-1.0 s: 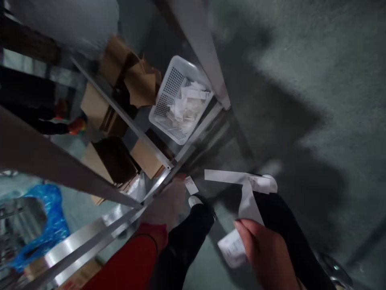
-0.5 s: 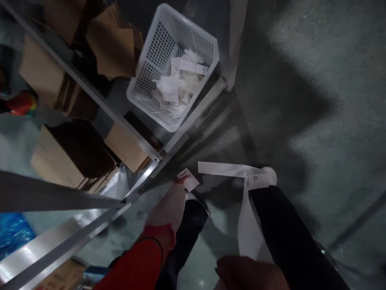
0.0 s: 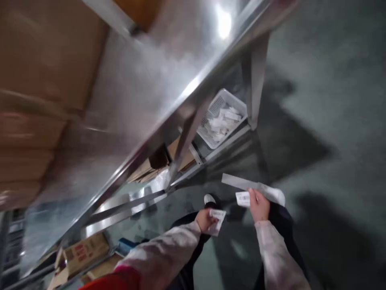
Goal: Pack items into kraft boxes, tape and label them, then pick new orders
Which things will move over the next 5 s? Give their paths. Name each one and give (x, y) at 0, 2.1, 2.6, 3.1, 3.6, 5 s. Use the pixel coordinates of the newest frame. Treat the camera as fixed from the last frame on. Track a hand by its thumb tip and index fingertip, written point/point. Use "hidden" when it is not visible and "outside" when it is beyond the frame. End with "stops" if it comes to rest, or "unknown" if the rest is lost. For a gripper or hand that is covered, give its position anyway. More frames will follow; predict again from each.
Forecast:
short folded label strip: (215, 222) outside stops

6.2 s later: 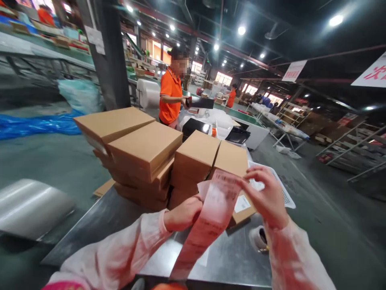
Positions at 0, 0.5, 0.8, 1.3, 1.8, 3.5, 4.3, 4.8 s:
long strip of shipping labels: (205, 226) (215, 210) (203, 217) (188, 227) (180, 240) (128, 214) (87, 186) (17, 189)
left hand: (216, 212)/(223, 207) (214, 202)/(218, 206) (190, 206)/(196, 199) (183, 197)/(181, 169) (193, 197)/(195, 198) (122, 225)/(141, 206) (95, 170)/(117, 169) outside/(54, 189)
right hand: (237, 176)/(242, 180) (232, 150)/(237, 144) (216, 164)/(218, 151) (196, 208)/(192, 202) (194, 197)/(193, 191) (127, 208)/(128, 202) (145, 124)/(152, 128) (142, 130)/(152, 121)

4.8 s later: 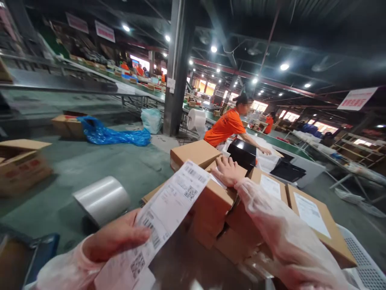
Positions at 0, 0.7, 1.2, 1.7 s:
long strip of shipping labels: (160, 222) (178, 242) (164, 206) (139, 175)
left hand: (153, 234)/(171, 223) (184, 204)/(181, 206) (183, 183)/(179, 184) (141, 176)/(149, 177)
right hand: (214, 167)/(220, 157) (185, 218)/(187, 211) (189, 171)/(192, 175) (204, 148)/(219, 140)

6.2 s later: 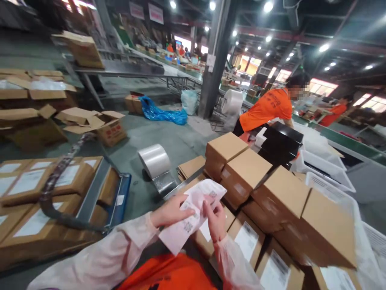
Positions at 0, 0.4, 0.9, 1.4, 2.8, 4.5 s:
long strip of shipping labels: (190, 213) (190, 206) (195, 175) (189, 169) hidden (258, 227)
left hand: (197, 205)/(199, 199) (207, 187)/(205, 187) (213, 157)/(215, 159) (194, 161)/(196, 166) unknown
right hand: (201, 201)/(199, 200) (210, 184)/(209, 184) (231, 138)/(233, 141) (217, 141)/(222, 133) (248, 158)/(255, 150) (294, 179)/(305, 175)

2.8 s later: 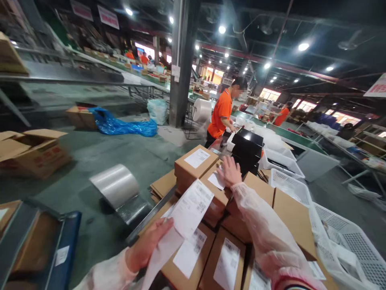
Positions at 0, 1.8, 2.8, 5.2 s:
long strip of shipping labels: hidden (233, 248) (238, 212) hidden
right hand: (218, 169)/(224, 160) (259, 182)/(268, 176) outside/(249, 288) unknown

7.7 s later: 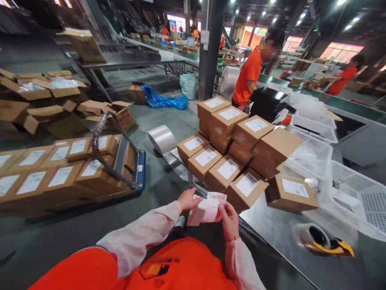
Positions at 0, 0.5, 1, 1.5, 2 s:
short folded label strip: (209, 209) (191, 199) (187, 191) (202, 177) (243, 171)
left hand: (203, 200)/(203, 198) (192, 181)/(192, 182) (187, 174)/(188, 176) (205, 169)/(215, 167) (254, 153)/(257, 158)
right hand: (220, 204)/(218, 201) (195, 183)/(193, 190) (190, 174)/(190, 177) (211, 170)/(211, 172) (275, 137)/(279, 146)

